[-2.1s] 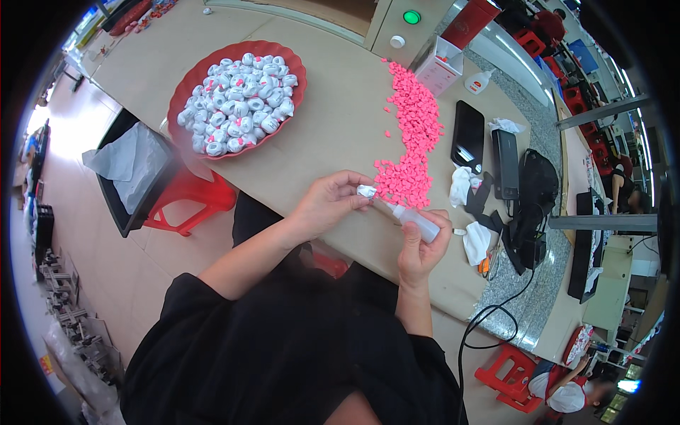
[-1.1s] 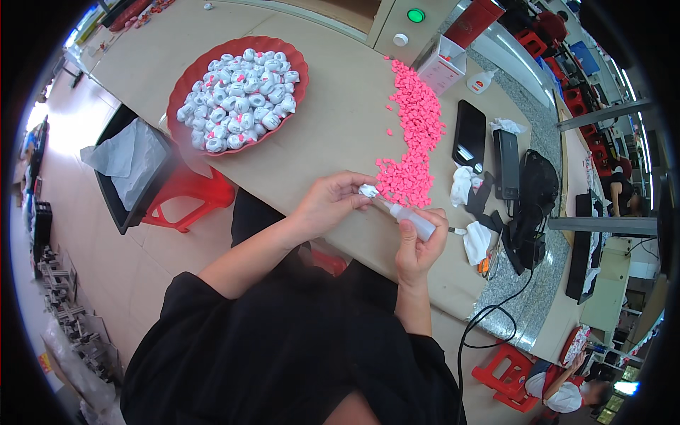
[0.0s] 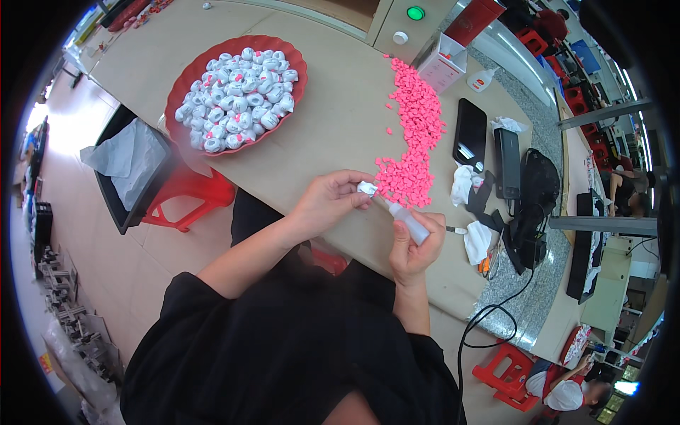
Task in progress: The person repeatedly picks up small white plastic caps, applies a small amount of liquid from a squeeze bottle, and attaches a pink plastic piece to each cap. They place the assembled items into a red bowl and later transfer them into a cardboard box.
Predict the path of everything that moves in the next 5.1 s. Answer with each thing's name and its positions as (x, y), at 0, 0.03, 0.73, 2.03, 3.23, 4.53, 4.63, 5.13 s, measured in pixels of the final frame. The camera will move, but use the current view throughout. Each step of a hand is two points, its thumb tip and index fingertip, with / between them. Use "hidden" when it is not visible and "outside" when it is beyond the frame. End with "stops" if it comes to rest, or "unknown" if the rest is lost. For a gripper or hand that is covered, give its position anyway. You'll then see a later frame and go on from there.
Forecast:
translucent squeeze bottle: (409, 223) (409, 223) (410, 223) (411, 221) (435, 222) (406, 220) (404, 219) (392, 225)
right hand: (397, 221)/(416, 213) (397, 221)/(416, 213) (400, 220)/(417, 214) (400, 218)/(418, 212) (423, 221)/(429, 216) (381, 204)/(384, 199) (380, 203)/(382, 197) (374, 208)/(379, 198)

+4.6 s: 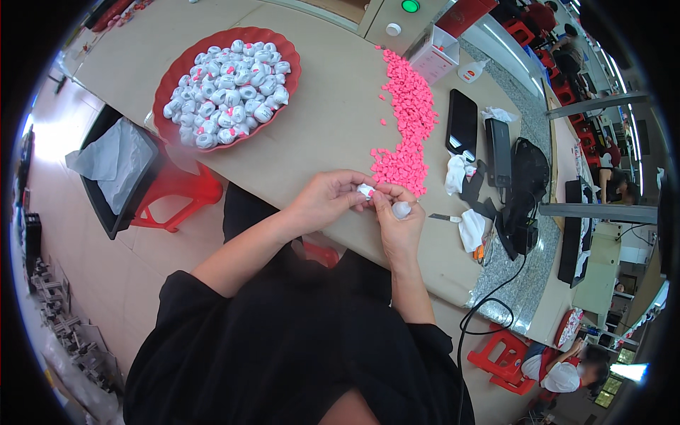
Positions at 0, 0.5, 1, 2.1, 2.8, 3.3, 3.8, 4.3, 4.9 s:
translucent squeeze bottle: (401, 209) (389, 215) (382, 205) (417, 200) (464, 198) (471, 181) (478, 164) (475, 171) (482, 182)
small white plastic cap: (365, 190) (363, 188) (364, 180) (305, 95) hidden hidden hidden hidden hidden
bunch of plain white caps: hidden hidden hidden outside outside outside outside outside (387, 10)
left hand: (365, 196)/(375, 184) (364, 191)/(374, 182) (366, 183)/(374, 176) (305, 108)/(307, 93) outside outside outside outside outside
right hand: (376, 194)/(378, 187) (370, 198)/(375, 188) (373, 191)/(375, 187) (391, 180)/(392, 177) (450, 187)/(450, 192) (468, 160)/(465, 174) (464, 158)/(467, 170) (462, 162)/(464, 168) (479, 168)/(477, 175)

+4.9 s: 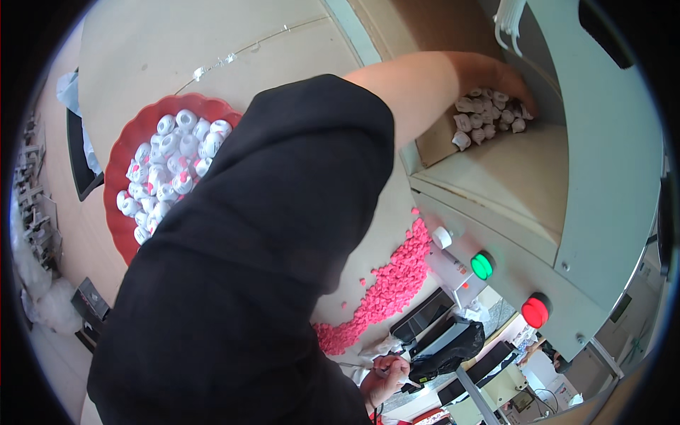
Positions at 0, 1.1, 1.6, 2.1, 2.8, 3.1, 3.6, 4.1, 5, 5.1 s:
translucent squeeze bottle: (391, 374) (383, 384) (380, 398) (336, 411) (376, 321) (384, 249) (397, 297) (346, 360) (373, 372) (377, 373)
bunch of plain white caps: (488, 114) (465, 119) (382, 145) (347, 246) (347, 203) (326, 248) (335, 261) (335, 313) (324, 304) (324, 304)
left hand: (544, 119)/(529, 106) (511, 120)/(512, 109) (441, 137)/(443, 129) (390, 251)/(399, 238) (346, 156)/(343, 133) (349, 225)/(349, 197) (393, 245)/(398, 222) (323, 313)/(338, 304) outside outside
right hand: (399, 363)/(395, 362) (393, 377)/(392, 373) (388, 394)/(387, 390) (344, 408)/(345, 405) (359, 314)/(383, 297) (371, 249)/(393, 230) (377, 291)/(391, 275) (356, 364)/(361, 349) (378, 372)/(377, 370) (382, 372)/(381, 369)

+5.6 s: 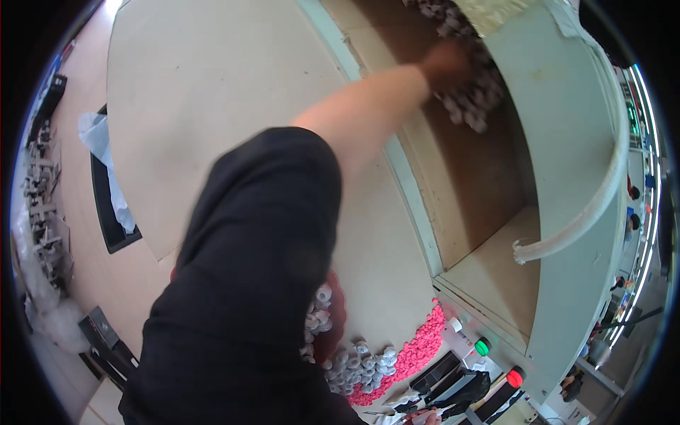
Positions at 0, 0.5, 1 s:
bunch of white caps with pink pieces: (470, 90) (487, 142) (488, 129)
left hand: (474, 68)/(471, 62) outside (500, 59)/(488, 52)

